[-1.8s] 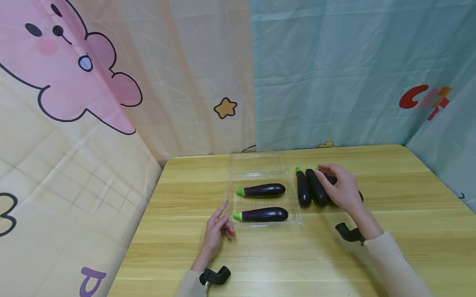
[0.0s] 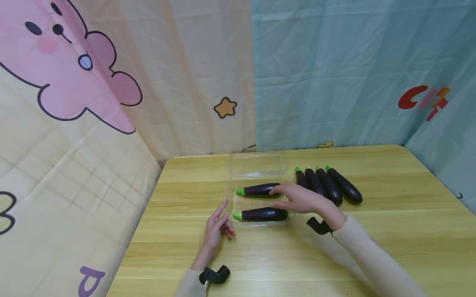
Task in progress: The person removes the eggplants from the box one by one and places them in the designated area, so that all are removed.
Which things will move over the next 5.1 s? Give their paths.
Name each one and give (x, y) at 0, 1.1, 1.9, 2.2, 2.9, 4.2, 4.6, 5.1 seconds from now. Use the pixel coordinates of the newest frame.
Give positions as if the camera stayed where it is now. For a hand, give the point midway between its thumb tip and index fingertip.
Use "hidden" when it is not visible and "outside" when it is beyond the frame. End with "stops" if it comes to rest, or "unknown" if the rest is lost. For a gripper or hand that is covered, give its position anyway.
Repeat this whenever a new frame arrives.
dark purple eggplant with green stem: (263, 214) (263, 214) (262, 216) (262, 216) (262, 214) (263, 190) (268, 182) (274, 177)
right hand: (268, 202) (261, 211) (260, 214) (260, 215) (261, 213) (259, 191) (264, 182) (272, 177)

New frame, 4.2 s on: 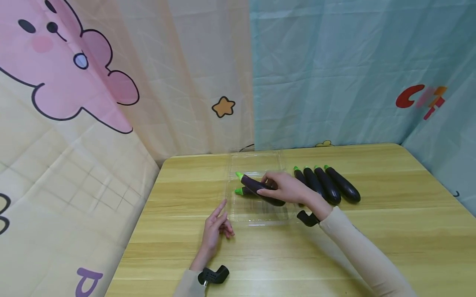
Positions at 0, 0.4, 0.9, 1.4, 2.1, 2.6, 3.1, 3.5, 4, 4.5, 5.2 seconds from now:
dark purple eggplant with green stem: (262, 190) (266, 182) (272, 177) (285, 171) (321, 162) (343, 160) (354, 165) (355, 174) (352, 180) stops
right hand: (258, 191) (263, 182) (271, 177) (284, 171) (321, 161) (345, 158) (356, 162) (355, 171) (352, 177) stops

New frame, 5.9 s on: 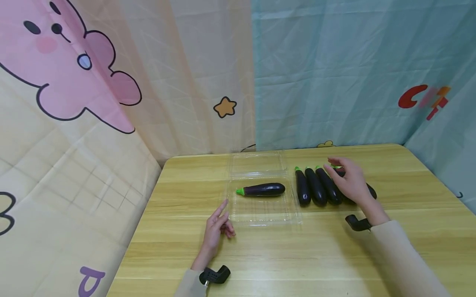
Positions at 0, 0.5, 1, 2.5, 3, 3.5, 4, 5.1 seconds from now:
dark purple eggplant with green stem: (263, 190) (263, 190) (263, 190) (262, 194) (262, 197) (262, 198) (261, 192) (264, 175)
right hand: (327, 163) (303, 167) (280, 175) (260, 195) (261, 199) (260, 200) (260, 195) (262, 179)

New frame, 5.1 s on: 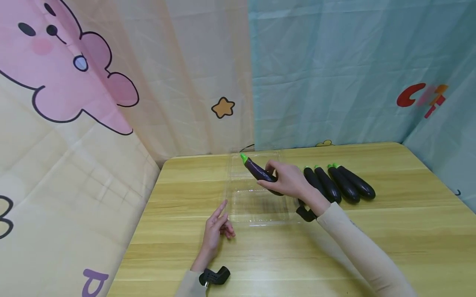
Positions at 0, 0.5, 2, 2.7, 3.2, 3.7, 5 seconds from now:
dark purple eggplant with green stem: (263, 175) (283, 169) (362, 161) (369, 172) (365, 175) (362, 178) (363, 179)
right hand: (261, 179) (280, 170) (363, 159) (371, 170) (368, 174) stops

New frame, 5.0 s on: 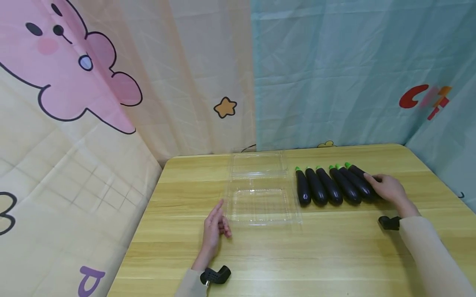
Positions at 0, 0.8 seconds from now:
left hand: (220, 205) (228, 168)
right hand: (370, 176) (347, 155)

